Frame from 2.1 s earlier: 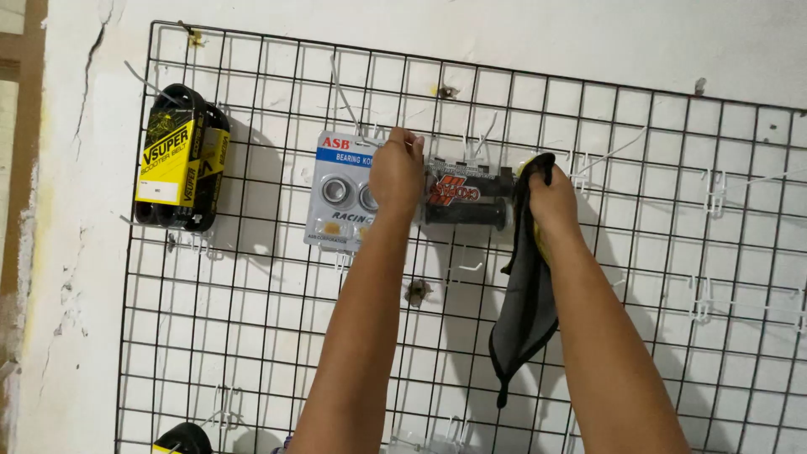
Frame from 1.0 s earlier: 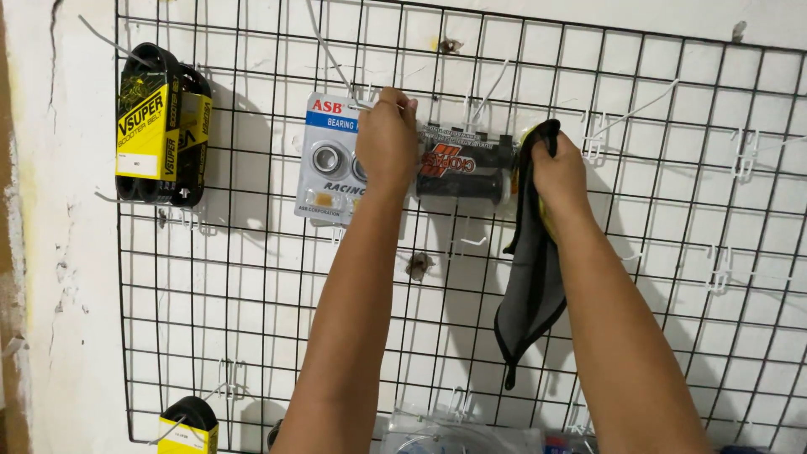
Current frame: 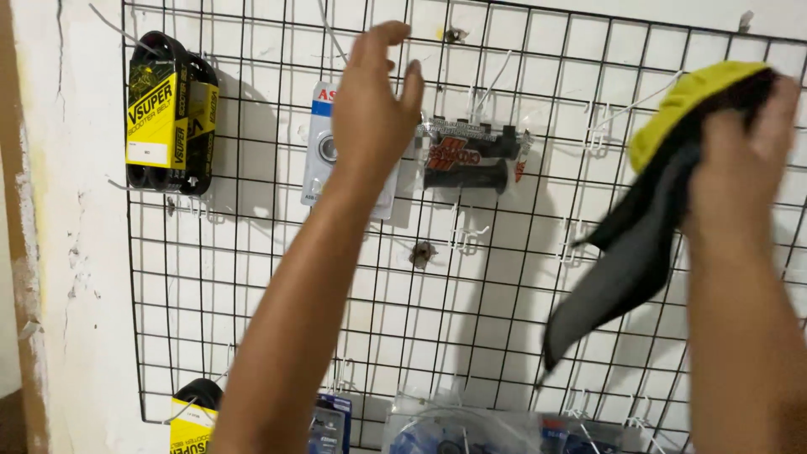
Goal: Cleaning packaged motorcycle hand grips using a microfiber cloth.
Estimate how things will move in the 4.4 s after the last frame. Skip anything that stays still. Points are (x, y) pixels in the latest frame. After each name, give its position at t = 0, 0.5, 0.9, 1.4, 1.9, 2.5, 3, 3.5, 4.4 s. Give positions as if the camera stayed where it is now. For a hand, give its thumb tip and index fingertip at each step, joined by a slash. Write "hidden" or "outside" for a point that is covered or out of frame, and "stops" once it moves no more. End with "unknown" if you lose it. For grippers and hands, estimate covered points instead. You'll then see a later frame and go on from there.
yellow and grey microfiber cloth: (656, 189) outside outside outside outside outside outside outside hidden
right hand: (723, 118)/(732, 82) outside outside outside outside outside outside outside unknown

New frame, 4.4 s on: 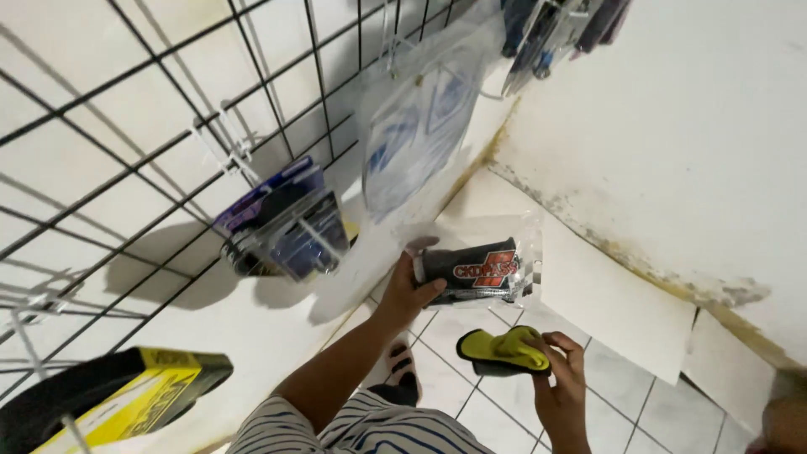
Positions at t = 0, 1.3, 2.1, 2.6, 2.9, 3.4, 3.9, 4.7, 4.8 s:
yellow and grey microfiber cloth: (504, 351) (511, 355) (630, 351) (551, 397) (546, 399) (586, 396) (553, 393) (575, 377) (583, 372)
black hand grips in clear bag with orange logo: (477, 269) (509, 299) (501, 321) (522, 342) (528, 342) (515, 342) (523, 352) (509, 354) (501, 350)
left hand: (444, 288)/(436, 243) (485, 329)/(469, 312) (464, 336)/(461, 303) (486, 356)/(483, 302) (490, 351)/(483, 292) (476, 350)/(470, 298) (486, 366)/(480, 311) (472, 372)/(465, 319) (467, 371)/(460, 318)
right hand: (529, 365)/(529, 342) (480, 393)/(503, 350) (608, 349)/(645, 327) (575, 364)/(571, 353) (583, 357)/(578, 350) (592, 365)/(593, 355) (585, 370)/(583, 358) (622, 347)/(617, 336) (627, 341)/(626, 327)

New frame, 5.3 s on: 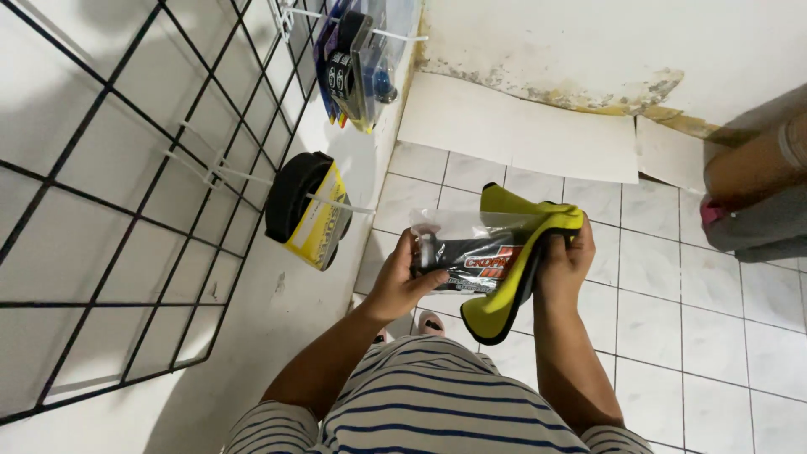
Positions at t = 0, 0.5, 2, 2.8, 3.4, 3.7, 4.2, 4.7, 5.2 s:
yellow and grey microfiber cloth: (523, 259) (502, 289) (498, 292) (504, 285) (525, 240) (494, 280) (528, 240) (504, 259) (521, 254)
black hand grips in clear bag with orange logo: (472, 260) (473, 250) (471, 241) (472, 252) (467, 261) (456, 239) (473, 257) stops
left hand: (449, 277)/(438, 230) (443, 265)/(432, 223) (440, 249)/(433, 211) (445, 273)/(431, 226) (450, 283)/(434, 237) (429, 260)/(411, 217) (453, 280)/(439, 234) (450, 280)/(439, 236) (460, 289)/(448, 242)
right hand: (547, 234)/(553, 211) (517, 272)/(524, 239) (521, 266)/(519, 252) (508, 274)/(530, 243) (531, 238)/(549, 219) (506, 273)/(516, 246) (532, 247)/(548, 223) (518, 255)/(551, 203) (546, 245)/(571, 213)

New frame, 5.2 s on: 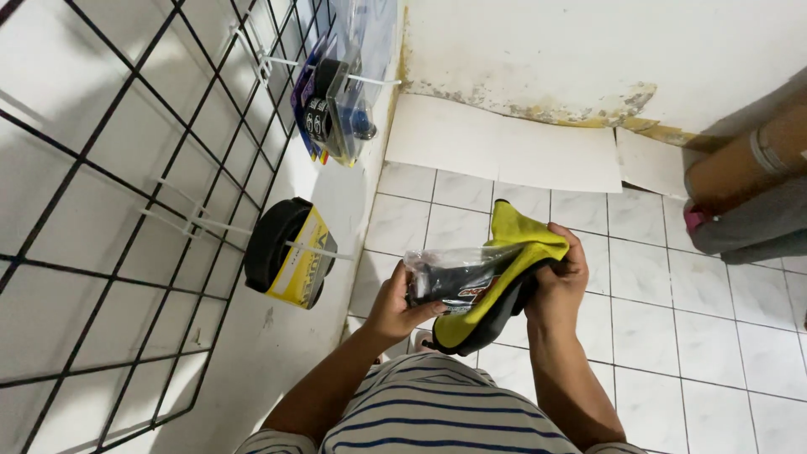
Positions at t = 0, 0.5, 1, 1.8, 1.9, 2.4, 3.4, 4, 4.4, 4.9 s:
yellow and grey microfiber cloth: (507, 271) (513, 274) (521, 280) (504, 266) (506, 266) (511, 279) (512, 273) (556, 256) (479, 266) (528, 235)
black hand grips in clear bag with orange logo: (456, 280) (457, 286) (455, 273) (459, 273) (460, 277) (464, 273) (456, 283) (464, 261) (463, 251) (463, 239)
left hand: (448, 309)/(435, 263) (452, 318)/(440, 271) (432, 290)/(418, 245) (445, 294)/(430, 249) (455, 303)/(439, 258) (442, 296)/(427, 250) (454, 315)/(438, 263) (456, 291)/(439, 244) (465, 303)/(464, 258) (458, 260)/(444, 214)
right hand: (531, 261)/(552, 228) (515, 271)/(540, 243) (512, 273)/(522, 244) (515, 270)/(519, 252) (530, 263)/(535, 247) (505, 270)/(515, 254) (519, 271)/(531, 254) (537, 283)/(575, 241) (460, 278)/(473, 257) (565, 193)/(562, 194)

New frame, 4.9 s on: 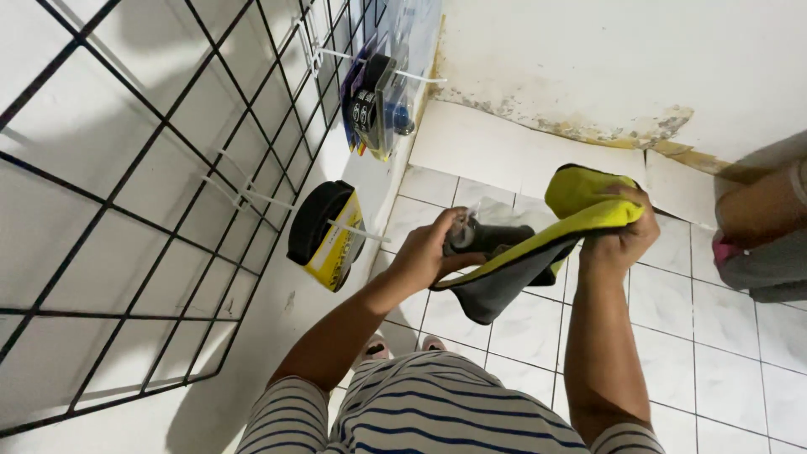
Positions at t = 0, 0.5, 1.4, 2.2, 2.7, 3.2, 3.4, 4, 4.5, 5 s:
yellow and grey microfiber cloth: (555, 237) (508, 233) (506, 254) (487, 253) (528, 272) (493, 256) (482, 254) (492, 248) (515, 271) (508, 235)
black hand grips in clear bag with orange logo: (489, 237) (482, 244) (467, 258) (473, 289) (478, 260) (459, 262) (484, 290) (484, 284) (470, 253) (499, 293)
left hand: (483, 258)/(472, 211) (491, 260)/(495, 216) (485, 269)/(482, 223) (490, 248)/(499, 242) (474, 235)/(480, 228) (473, 241)/(473, 239) (476, 247)/(478, 244) (486, 242)/(489, 237) (470, 226)/(469, 220) (493, 240)/(490, 236)
right hand: (597, 198)/(593, 199) (491, 237)/(510, 209) (507, 261)/(507, 235) (481, 261)/(488, 244) (536, 273)/(542, 257) (488, 266)/(489, 244) (483, 270)/(485, 247) (493, 266)/(495, 245) (528, 273)/(528, 252) (494, 265)/(506, 224)

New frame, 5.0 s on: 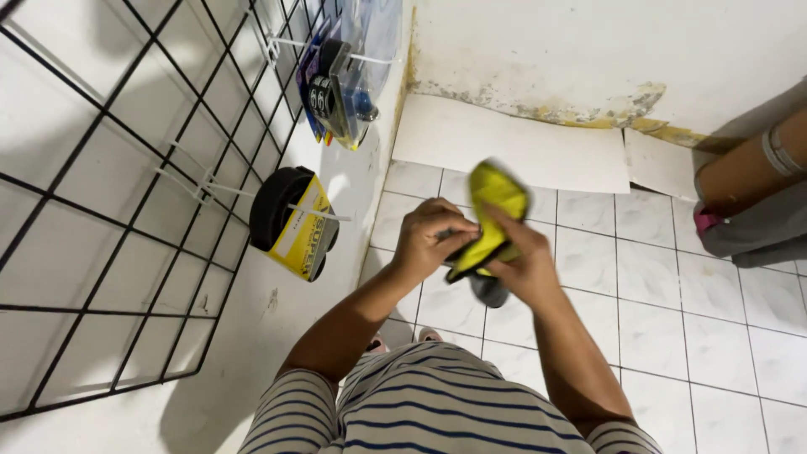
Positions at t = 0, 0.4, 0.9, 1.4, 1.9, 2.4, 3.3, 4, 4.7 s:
yellow and grey microfiber cloth: (492, 227) (468, 253) (493, 255) (488, 246) (473, 262) (498, 249) (508, 245) (476, 247) (475, 247)
black hand grips in clear bag with orange logo: (485, 285) (458, 257) (454, 249) (462, 264) (458, 254) (457, 253) (465, 251) (454, 250) (451, 276)
left hand: (476, 232)/(473, 229) (472, 238)/(470, 230) (448, 223)/(445, 215) (474, 241)/(472, 233) (468, 240)/(465, 231) (449, 227)/(445, 220) (454, 235)/(456, 230) (468, 239)/(472, 219) (469, 237)/(470, 234)
right hand: (480, 258)/(490, 216) (476, 254)/(478, 241) (510, 263)/(504, 243) (479, 264)/(482, 220) (482, 258)/(479, 245) (510, 255)/(511, 242) (521, 247)/(527, 225) (484, 245)/(483, 234) (489, 261)/(481, 246)

